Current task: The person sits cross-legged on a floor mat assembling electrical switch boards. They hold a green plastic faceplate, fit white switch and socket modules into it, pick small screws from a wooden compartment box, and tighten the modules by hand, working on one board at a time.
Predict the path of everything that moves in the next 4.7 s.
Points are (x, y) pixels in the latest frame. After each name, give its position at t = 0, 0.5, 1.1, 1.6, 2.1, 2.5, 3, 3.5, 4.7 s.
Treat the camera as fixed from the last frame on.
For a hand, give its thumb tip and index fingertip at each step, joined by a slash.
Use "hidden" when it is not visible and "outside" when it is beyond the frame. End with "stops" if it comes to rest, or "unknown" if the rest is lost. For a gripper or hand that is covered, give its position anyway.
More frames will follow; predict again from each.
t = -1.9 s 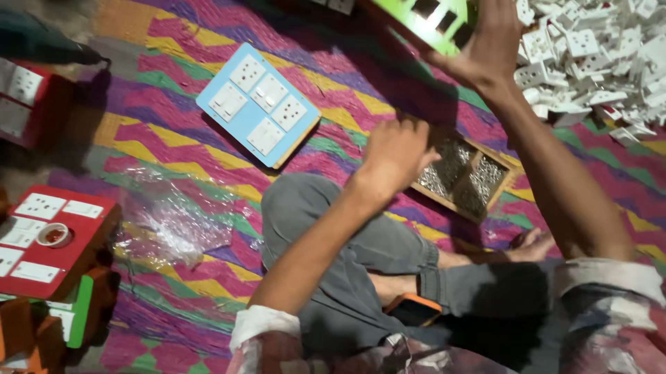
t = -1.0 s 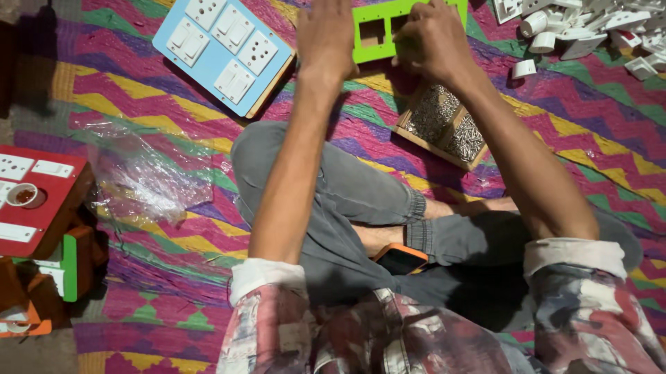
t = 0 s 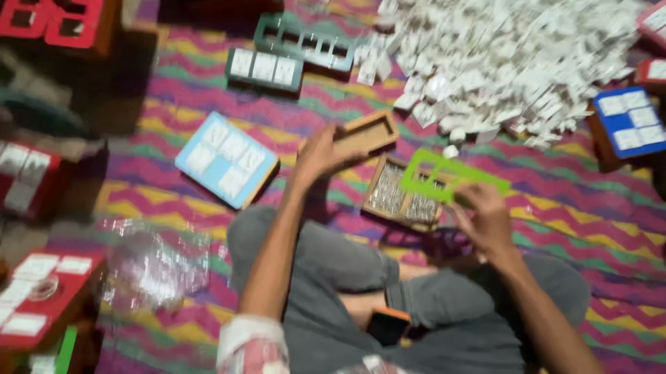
green plastic faceplate: (454, 180) (477, 175) (409, 170) (341, 155) (382, 165) (424, 248) (416, 240) (417, 234) (436, 237)
long empty wooden box base: (354, 139) (354, 142) (341, 151) (336, 163) (328, 178) stops
left hand: (365, 157)/(343, 129) (341, 171)/(323, 143) (321, 163)/(308, 133) unknown
right hand: (451, 200)/(458, 188) (466, 211)/(482, 204) (415, 192)/(416, 181) (353, 165)/(348, 161) (393, 182)/(390, 176) (450, 225)/(453, 217) (476, 125)/(476, 125) unknown

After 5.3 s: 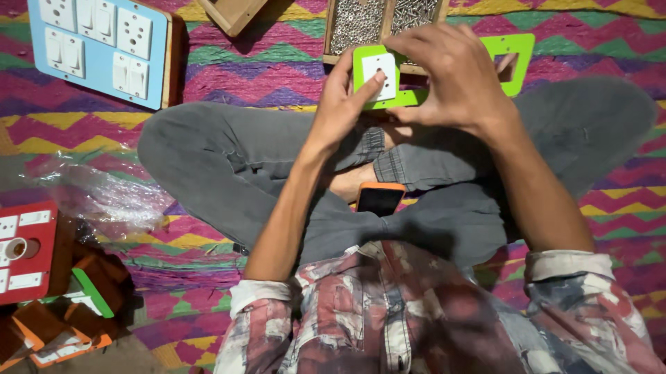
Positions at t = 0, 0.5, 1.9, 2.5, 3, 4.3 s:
green plastic faceplate: (442, 71) (449, 78) (421, 91) (414, 93) (415, 92) (417, 69)
white socket module: (379, 78) (385, 88) (367, 93) (365, 95) (365, 94) (354, 76)
left hand: (380, 75)/(379, 55) (389, 92)/(384, 61) (371, 97)/(366, 73) (369, 96)/(365, 75) (368, 93)/(364, 66) (358, 80)/(353, 45)
right hand: (398, 110)/(393, 43) (397, 115)/(397, 52) (424, 19)/(432, 10) (422, 22)/(423, 10) (388, 81)/(384, 68) (390, 99)/(391, 37)

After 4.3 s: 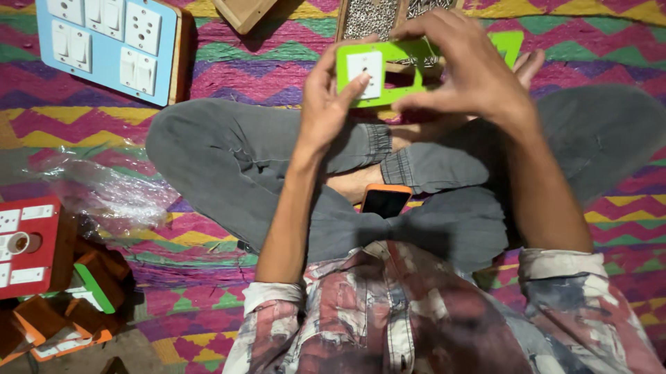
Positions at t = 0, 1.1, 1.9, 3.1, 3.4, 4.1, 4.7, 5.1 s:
green plastic faceplate: (429, 69) (454, 46) (265, 18) (299, 5) stops
white socket module: (364, 75) (374, 71) (302, 56) (332, 61) stops
left hand: (368, 79)/(364, 43) (414, 100)/(366, 51) (242, 56)/(314, 22) (274, 52)/(315, 22) (276, 49)/(319, 22) (272, 49)/(331, 25) stops
right hand: (400, 99)/(404, 35) (443, 78)/(448, 21) (384, 43)/(380, 40) (353, 57)/(349, 42) (353, 57)/(350, 41) (349, 68)/(363, 47) (347, 64)/(372, 49) (352, 65)/(364, 39)

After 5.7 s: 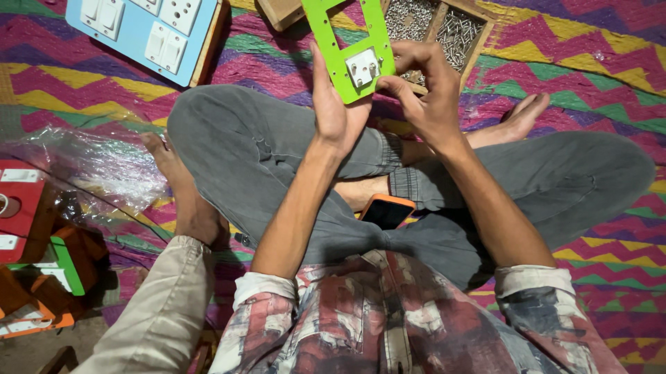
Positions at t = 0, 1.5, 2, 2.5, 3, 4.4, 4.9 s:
green plastic faceplate: (342, 12) (402, 33) (395, 34) (400, 39) (402, 40) outside outside
white socket module: (362, 69) (399, 90) (396, 91) (400, 95) (401, 95) (431, 46) (432, 51)
left hand: (309, 51)/(366, 38) (403, 83)/(404, 66) (402, 85)/(401, 64) (408, 89)/(407, 68) (409, 87)/(407, 67) (443, 40)/(439, 18) (444, 44)/(440, 22)
right hand: (381, 77)/(397, 57) (429, 62)/(419, 44) (445, 76)/(455, 58) (441, 71)/(451, 68) (439, 64)/(445, 60) (460, 57)/(463, 55) (447, 56)/(463, 52)

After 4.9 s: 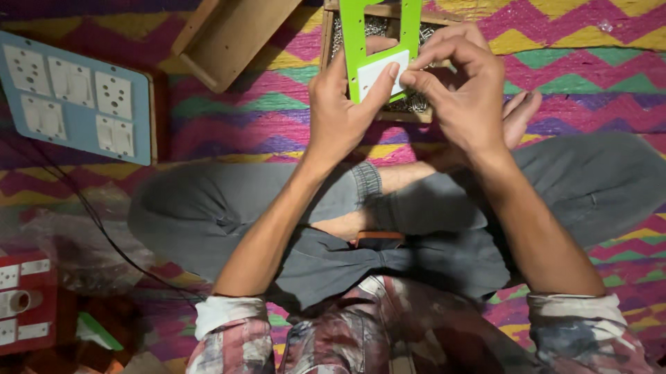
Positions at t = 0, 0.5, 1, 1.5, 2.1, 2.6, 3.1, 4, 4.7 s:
green plastic faceplate: (380, 15) (343, 24) (371, 112) (312, 82) (319, 85) (318, 96) (315, 85) (320, 62) (318, 69)
white socket module: (383, 76) (399, 78) (434, 94) outside (311, 2) (313, 12) (312, 13) outside (312, 1)
left hand: (394, 67)/(385, 41) (418, 109)/(396, 33) (403, 139)/(415, 75) (250, 30)/(318, 1) (281, 33)/(336, 28) (283, 19)/(334, 27) (280, 13)/(330, 15) (288, 8)/(330, 9) (281, 6)/(330, 7)
right hand: (404, 76)/(421, 68) (426, 50)/(423, 42) (479, 26)/(460, 38) (371, 81)/(361, 67) (356, 58)/(364, 43) (339, 23)/outside (336, 8)/outside (340, 9)/outside (339, 9)/outside

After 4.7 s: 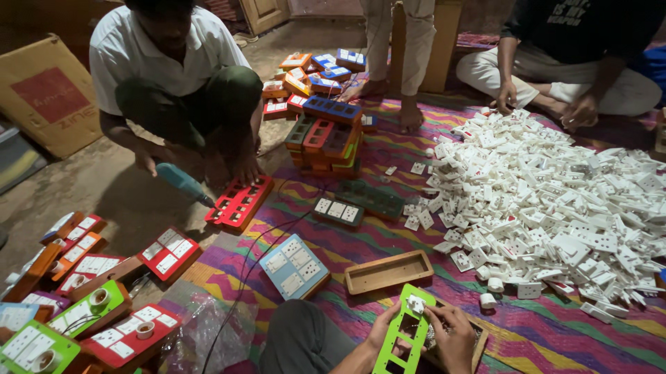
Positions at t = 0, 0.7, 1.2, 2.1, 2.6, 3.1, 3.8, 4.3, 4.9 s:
green plastic faceplate: (404, 339) (403, 346) (404, 339) (414, 365) (419, 373) outside (428, 368) stops
white socket module: (415, 304) (417, 306) (417, 303) (430, 320) (430, 338) (432, 334) (441, 331) (443, 336) (442, 336)
left hand: (400, 299)/(423, 312) (402, 299)/(430, 313) (403, 295)/(431, 309) (413, 321)/(436, 338) (413, 337)/(439, 348) (412, 336)/(440, 349) (421, 329)/(448, 339) (420, 334)/(449, 343) (418, 335)/(446, 344)
right hand: (428, 313)/(431, 306) (431, 315)/(434, 309) (426, 313)/(428, 304) (444, 323)/(448, 319) (446, 338)/(449, 331) (445, 337)/(445, 328) (456, 343)/(459, 336) stops

